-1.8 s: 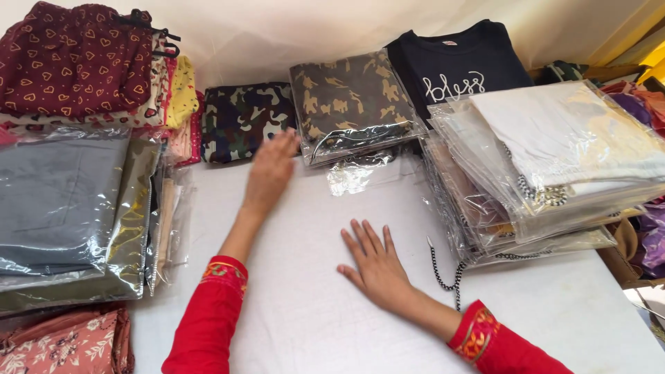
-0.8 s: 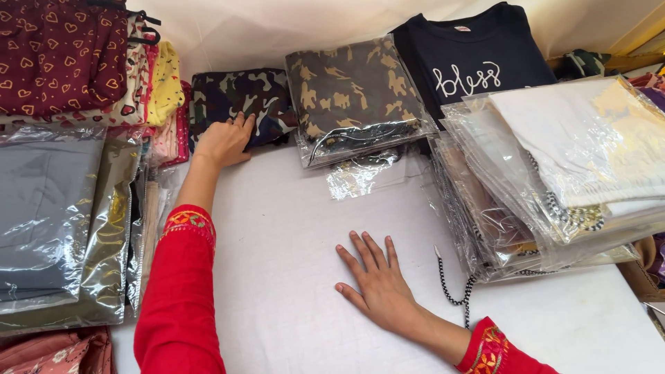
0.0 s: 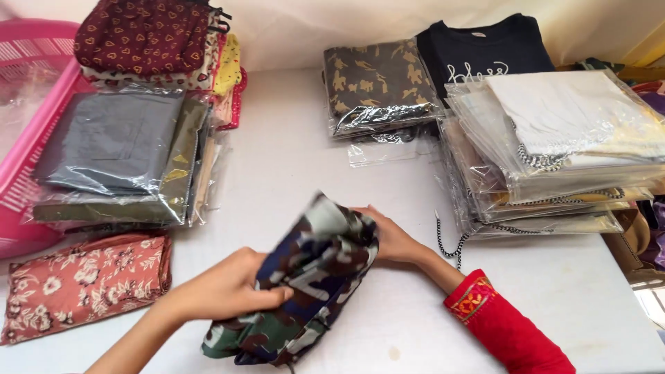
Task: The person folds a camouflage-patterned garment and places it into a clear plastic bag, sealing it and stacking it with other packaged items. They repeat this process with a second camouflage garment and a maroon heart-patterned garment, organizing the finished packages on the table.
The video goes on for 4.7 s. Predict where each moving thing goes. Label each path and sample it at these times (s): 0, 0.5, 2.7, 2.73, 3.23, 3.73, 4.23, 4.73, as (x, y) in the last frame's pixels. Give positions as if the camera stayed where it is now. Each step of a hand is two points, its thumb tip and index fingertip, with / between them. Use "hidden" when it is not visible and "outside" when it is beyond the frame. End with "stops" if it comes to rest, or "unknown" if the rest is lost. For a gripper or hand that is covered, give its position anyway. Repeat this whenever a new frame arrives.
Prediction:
blue-green camouflage garment: (301, 283) (336, 241) stops
clear plastic bag: hidden hidden hidden hidden (153, 128) (80, 115) (25, 105) (15, 117)
left hand: (285, 297)/(275, 292) (272, 220)/(259, 193) unknown
right hand: (355, 253)/(352, 204) (394, 192)/(405, 162) (312, 244)/(306, 214) stops

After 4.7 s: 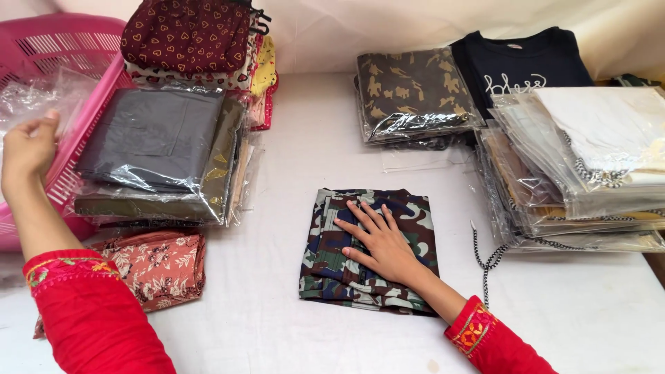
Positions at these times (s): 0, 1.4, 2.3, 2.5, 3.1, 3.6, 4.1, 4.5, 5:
blue-green camouflage garment: (368, 250) (368, 250) (368, 250) (368, 250) (375, 248) (427, 280) (423, 239) (383, 259) (359, 246)
clear plastic bag: (42, 109) (321, 225) (347, 250) (341, 236) (298, 210) (313, 218) (301, 237) stops
left hand: (55, 118)/(45, 116) (319, 289)/(345, 252) (369, 243)/(366, 207) (355, 238)/(352, 207) (326, 228)/(325, 195) (354, 251)/(361, 218) (376, 264)/(367, 247) (344, 249)/(345, 234) (345, 250)/(350, 243)
right hand: (343, 252)/(337, 220) (399, 201)/(401, 182) (420, 211)/(391, 217) (422, 205)/(412, 192) (364, 221)/(371, 196) (412, 244)/(426, 209) (454, 211)/(459, 167) (387, 220)/(395, 198) (369, 246)/(364, 214)

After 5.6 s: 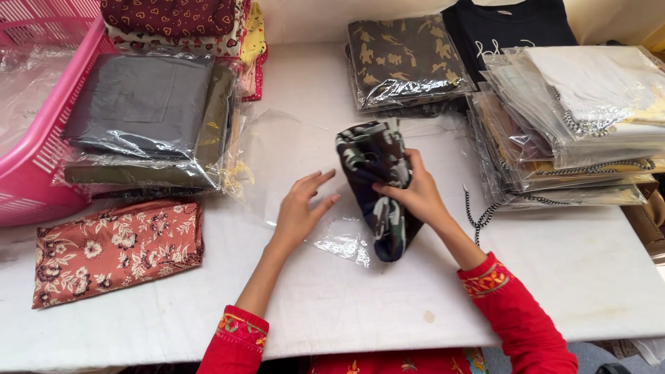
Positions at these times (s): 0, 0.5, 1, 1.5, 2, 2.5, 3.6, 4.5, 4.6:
blue-green camouflage garment: (380, 189) (420, 202) (414, 215) (411, 211) (350, 198) (352, 210) (359, 222) (330, 197) (339, 201)
clear plastic bag: (296, 182) (310, 184) (309, 177) (293, 163) (293, 161) (313, 189) (351, 219) (344, 207) (352, 211)
left hand: (341, 203)/(331, 173) (366, 228)/(365, 205) (340, 194)/(347, 181) (351, 206)/(359, 191) (385, 221)/(387, 191) (320, 189)/(318, 164) (371, 229)/(372, 189) (271, 171)/(264, 154) (294, 189)/(276, 165)
right hand: (375, 190)/(395, 156) (420, 208)/(435, 173) (413, 221)/(423, 178) (393, 211)/(402, 176) (361, 197)/(359, 164) (351, 232)/(336, 201) (358, 245)/(351, 208) (337, 238)/(321, 205) (364, 250)/(347, 213)

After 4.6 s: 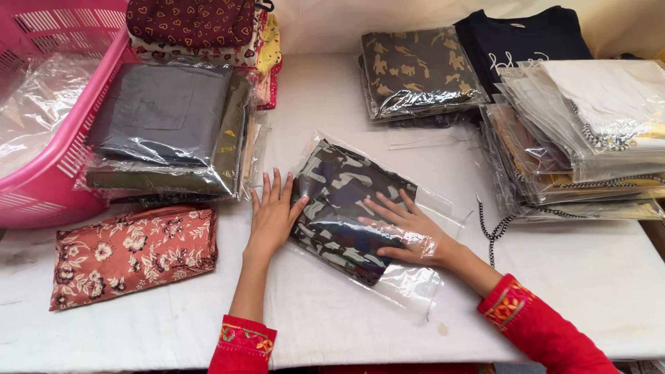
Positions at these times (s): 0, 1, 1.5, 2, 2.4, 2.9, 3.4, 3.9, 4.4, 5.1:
blue-green camouflage garment: (351, 210) (354, 207) (357, 203) (352, 206) (356, 206) (356, 191) (366, 40) (428, 70) (417, 57) (417, 57)
clear plastic bag: (364, 220) (364, 222) (363, 212) (352, 208) (356, 208) (358, 192) (366, 43) (428, 72) (419, 58) (419, 58)
left hand: (306, 197)/(289, 173) (373, 325)/(379, 300) (347, 305)/(350, 297) (319, 289)/(289, 249) (369, 292)/(372, 268) (349, 249)/(345, 235) (368, 225)/(358, 200) (390, 106)/(381, 98) (390, 82)/(372, 57) (412, 82)/(390, 60)
right hand: (376, 260)/(359, 223) (410, 235)/(396, 211) (437, 272)/(419, 235) (427, 226)/(425, 222) (424, 230)/(431, 203) (373, 235)/(364, 217) (424, 41)/(420, 44) (442, 90)/(436, 94) (418, 66)/(430, 54) (402, 70)/(415, 48)

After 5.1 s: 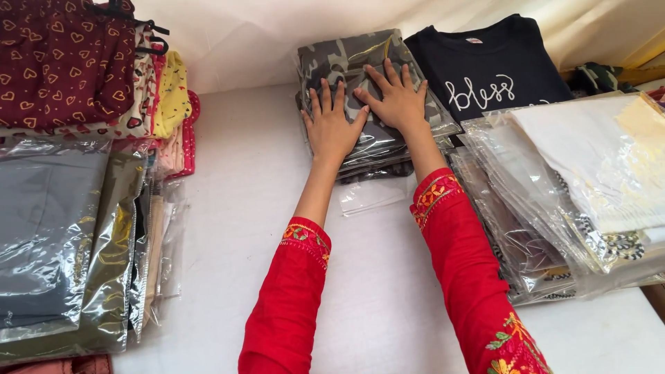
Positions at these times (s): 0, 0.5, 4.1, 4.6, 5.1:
right hand: (356, 96)/(369, 65) (353, 97)/(367, 70) (287, 336)/(280, 296) (286, 336)/(280, 296) (288, 346)/(282, 303)

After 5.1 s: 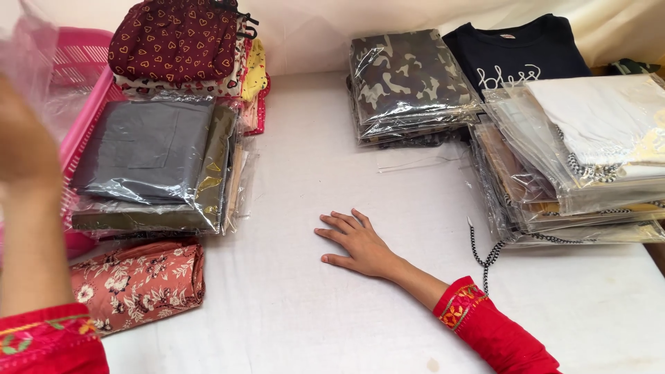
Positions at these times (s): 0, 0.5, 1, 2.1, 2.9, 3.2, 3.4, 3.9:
clear plastic bag with round sticker: (31, 68) (285, 202) (320, 233) (324, 220) (319, 233) (324, 235) stops
left hand: (45, 95)/(37, 78) (353, 287)/(361, 281) (343, 343)/(339, 302) (349, 315)/(356, 302) (356, 268)/(357, 228) (344, 268)/(346, 232) (398, 258)/(393, 219) (421, 269)/(416, 226)
right hand: (321, 261)/(318, 232) (370, 199)/(381, 154) (399, 211)/(402, 174) (412, 240)/(398, 229) (427, 261)/(404, 244) (420, 283)/(423, 259) (418, 288)/(424, 259) (356, 187)/(356, 174)

